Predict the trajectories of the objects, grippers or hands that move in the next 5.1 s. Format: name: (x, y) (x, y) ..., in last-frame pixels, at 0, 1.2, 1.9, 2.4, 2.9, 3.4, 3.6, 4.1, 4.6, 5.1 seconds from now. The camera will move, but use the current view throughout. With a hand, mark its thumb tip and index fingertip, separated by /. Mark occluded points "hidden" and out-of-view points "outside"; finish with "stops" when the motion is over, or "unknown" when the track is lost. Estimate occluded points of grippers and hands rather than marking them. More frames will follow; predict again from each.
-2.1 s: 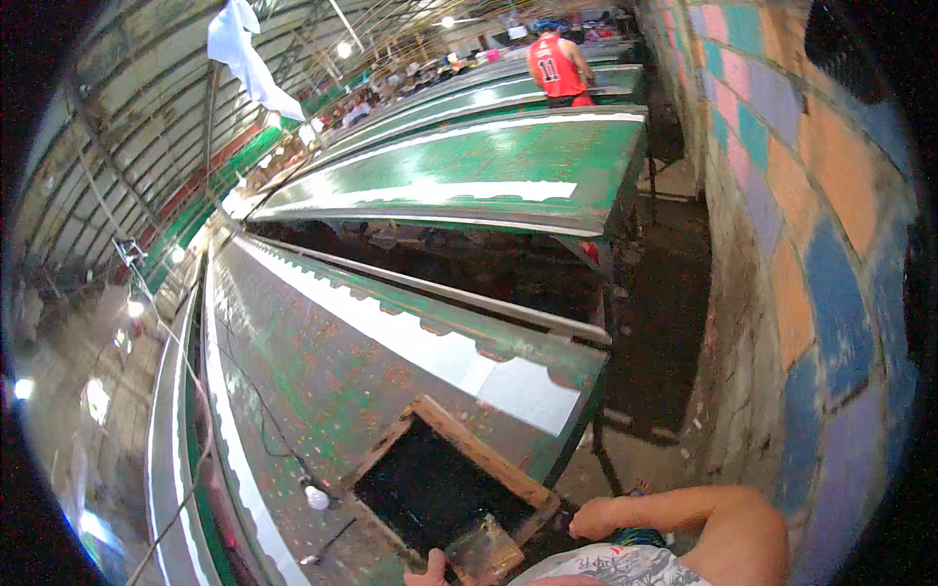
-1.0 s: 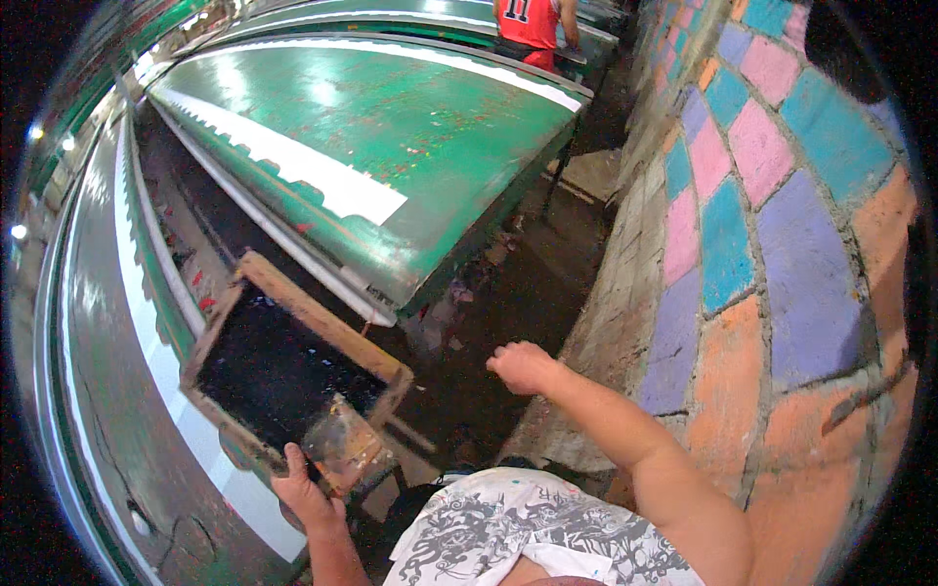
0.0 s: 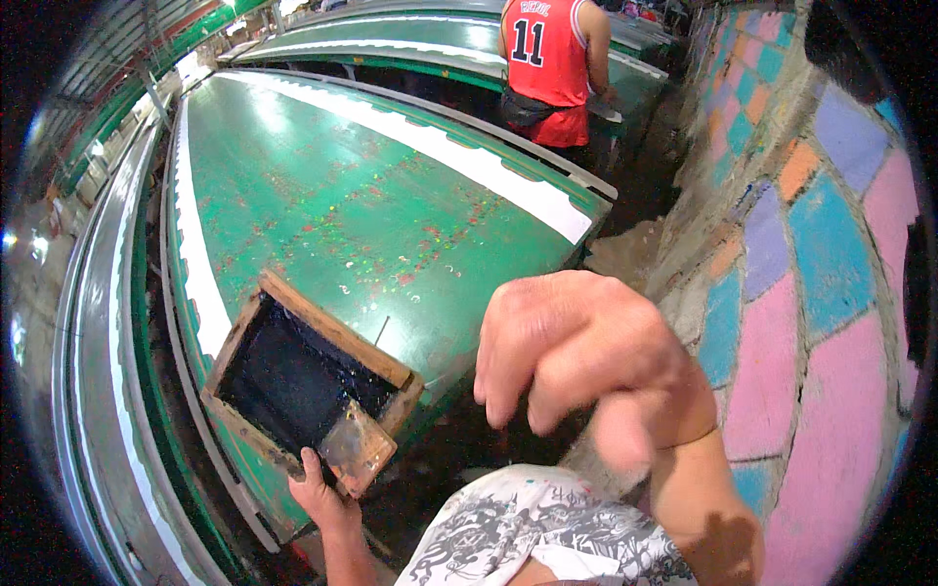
wooden screen-printing frame with black ink: (309, 381) (470, 227) (480, 209) (509, 176) (512, 168) (465, 114) (446, 91) (462, 51) (479, 38) (533, 20)
small paint-stained wooden squeegee: (358, 448) (531, 274) (525, 246) (552, 204) (554, 191) (502, 132) (482, 107) (478, 65) (481, 50) (519, 30)
left hand: (307, 448)/(297, 435) (501, 267)/(475, 279) (501, 239)/(487, 246) (537, 193)/(523, 204) (547, 182)/(535, 195) (491, 123)/(476, 132) (465, 98)/(451, 106) (459, 61)/(448, 64) (462, 39)/(458, 45) (511, 22)/(511, 14)
right hand: (613, 460)/(558, 409) (716, 95)/(709, 103) (684, 113)/(676, 111) (632, 144)/(619, 143) (607, 131)/(598, 130) (552, 84)/(546, 79) (540, 74)/(534, 70) (511, 56)/(503, 58) (513, 49)/(513, 51) (546, 36)/(553, 36)

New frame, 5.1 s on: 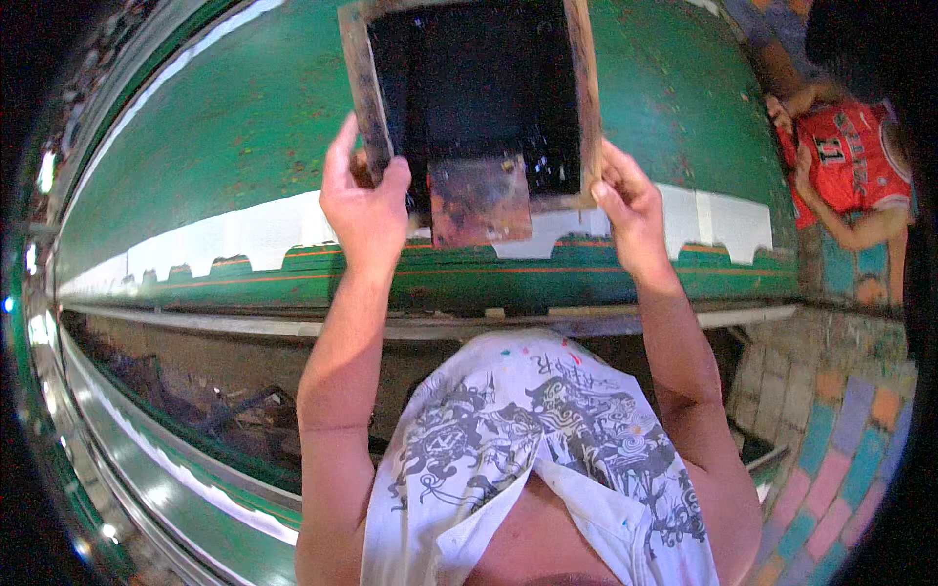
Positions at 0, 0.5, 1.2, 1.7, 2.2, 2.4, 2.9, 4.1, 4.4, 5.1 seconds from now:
wooden screen-printing frame with black ink: (476, 95) (530, 211) (531, 211) (538, 136) (533, 208) (538, 212) (541, 203) (538, 208) (542, 210) (514, 184)
small paint-stained wooden squeegee: (479, 201) (524, 280) (530, 279) (534, 212) (530, 270) (538, 271) (536, 262) (541, 218) (543, 276) (511, 275)
left hand: (405, 164)/(364, 121) (474, 246)/(473, 226) (480, 244)/(478, 236) (469, 175)/(468, 161) (482, 241)/(478, 233) (487, 240)/(483, 234) (496, 239)/(490, 235) (488, 246)/(484, 242) (486, 244)/(484, 240) (435, 238)/(424, 228)
right hand: (598, 188)/(596, 147) (600, 274)/(603, 243) (605, 275)/(603, 246) (623, 219)/(620, 189) (600, 269)/(597, 244) (609, 267)/(613, 244) (563, 286)/(543, 265) (563, 229)/(538, 210) (556, 291)/(539, 270) (591, 304)/(597, 264)

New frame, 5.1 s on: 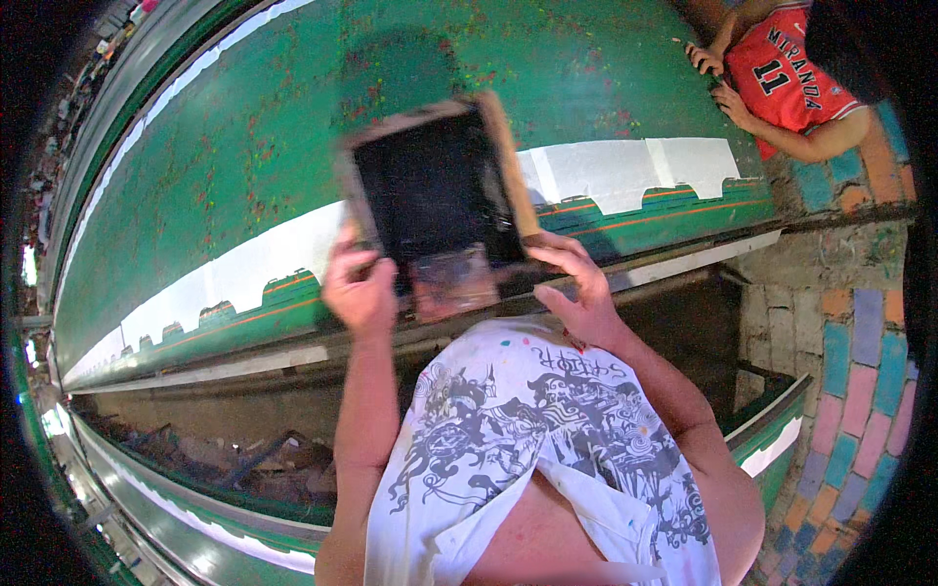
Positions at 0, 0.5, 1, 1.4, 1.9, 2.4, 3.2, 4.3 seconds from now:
wooden screen-printing frame with black ink: (437, 198) (204, 363) (381, 268) (657, 276) (770, 337) (787, 311) (798, 238) (793, 209)
small paint-stained wooden squeegee: (453, 283) (252, 419) (395, 365) (621, 359) (725, 387) (749, 359) (778, 297) (779, 274)
left hand: (381, 264)/(367, 258) (225, 430)/(216, 430) (338, 344)/(315, 341) (587, 312)/(580, 298) (751, 364)/(743, 319) (765, 336)/(757, 287) (790, 269)/(771, 237) (785, 241)/(761, 208)
right hand: (537, 293)/(533, 253) (449, 335)/(437, 326) (493, 313)/(468, 280) (704, 339)/(681, 322) (770, 401)/(755, 380) (791, 377)/(776, 358) (820, 293)/(808, 284) (799, 279)/(810, 263)

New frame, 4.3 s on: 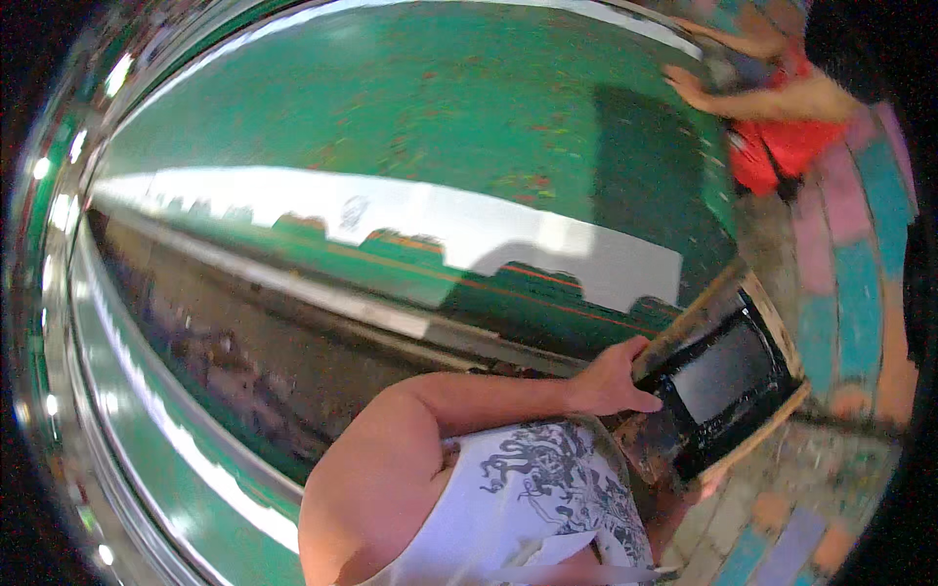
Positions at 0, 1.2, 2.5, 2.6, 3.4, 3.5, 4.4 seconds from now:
wooden screen-printing frame with black ink: (714, 378) (695, 464) (670, 514) (667, 523) (611, 564) (620, 564) (638, 559)
small paint-stained wooden squeegee: (646, 442) (658, 428) (656, 461) (656, 470) (637, 512) (646, 513) (636, 505)
left hand: (655, 405)/(653, 353) (695, 413)/(699, 405) (698, 476)/(687, 461) (697, 481)/(686, 466) (666, 539)/(655, 535) (672, 541)/(662, 538) (674, 522)/(671, 520)
right hand: (686, 465)/(717, 454) (638, 519)/(640, 494) (521, 504)/(522, 514) (524, 503)/(525, 513) (512, 488)/(502, 503) (503, 489)/(493, 504) (347, 404)/(339, 419)

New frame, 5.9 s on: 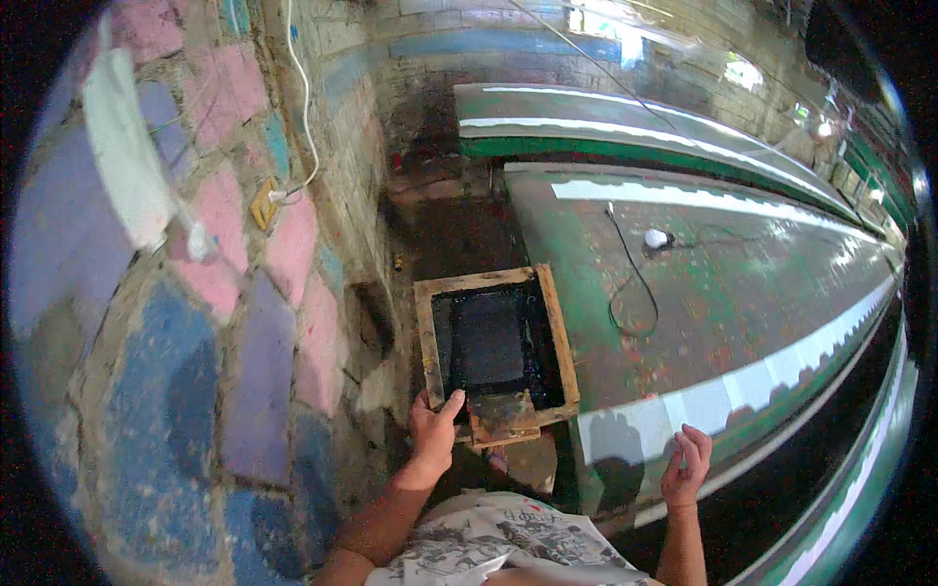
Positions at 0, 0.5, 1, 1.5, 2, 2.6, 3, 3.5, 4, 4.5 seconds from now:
wooden screen-printing frame with black ink: (494, 352) (468, 228) (431, 173) (404, 150) (397, 133) (417, 112) (419, 98) (443, 87) (472, 81) (490, 77)
small paint-stained wooden squeegee: (504, 418) (478, 275) (439, 202) (409, 170) (398, 148) (413, 127) (416, 110) (432, 94) (456, 86) (474, 80)
left hand: (457, 391)/(445, 382) (443, 256)/(437, 259) (411, 188)/(401, 202) (392, 155)/(381, 169) (388, 135)/(385, 150) (401, 116)/(394, 124) (405, 100)/(398, 107) (428, 87)/(425, 91) (457, 80)/(458, 82) (480, 76)/(484, 77)
right hand: (678, 446)/(676, 437) (600, 287)/(591, 275) (522, 204)/(512, 194) (487, 145)/(482, 136) (449, 116)/(444, 110) (477, 115)/(475, 110) (464, 100)/(463, 96) (471, 101)/(477, 95) stops

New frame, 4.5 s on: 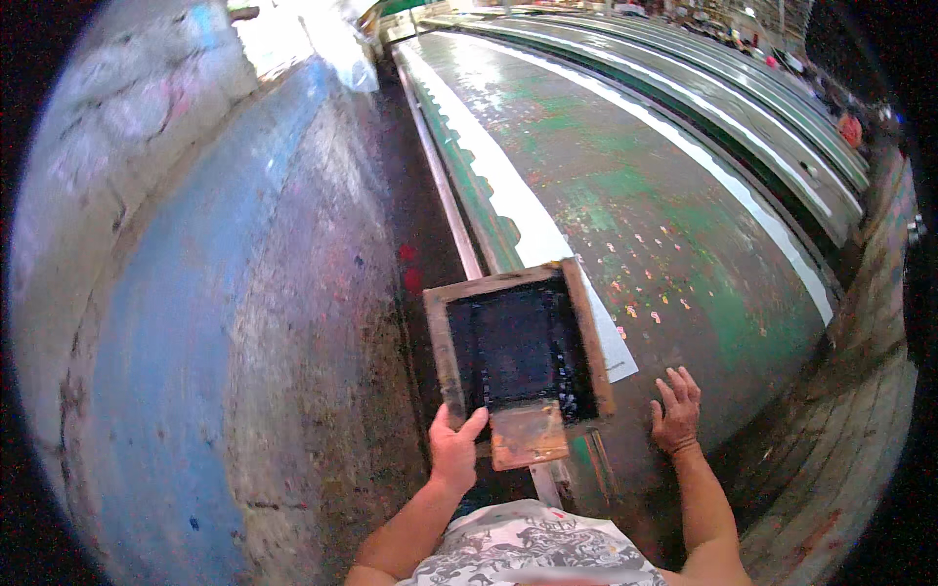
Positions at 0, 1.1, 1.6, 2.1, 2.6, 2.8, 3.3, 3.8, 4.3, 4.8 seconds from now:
wooden screen-printing frame with black ink: (519, 355) (532, 223) (531, 178) (496, 132) (454, 109) (451, 106) (463, 92) (462, 70) (443, 69) (439, 67)
small paint-stained wooden squeegee: (528, 434) (517, 279) (516, 219) (485, 163) (450, 134) (448, 128) (453, 111) (451, 89) (435, 82) (433, 79)
left hand: (483, 411)/(474, 396) (492, 251)/(494, 249) (495, 196)/(497, 198) (468, 149)/(470, 153) (434, 127)/(435, 130) (433, 121)/(434, 125) (444, 102)/(446, 104) (442, 82)/(446, 84) (428, 77)/(431, 78) (424, 76)/(427, 77)
right hand: (655, 406)/(659, 382) (685, 452)/(694, 437) (696, 420)/(703, 411) (601, 220)/(599, 205) (574, 183)/(581, 180) (572, 182)/(583, 180) (601, 196)/(611, 189) (508, 116)/(511, 108) (508, 110)/(513, 104) (517, 114)/(524, 108)

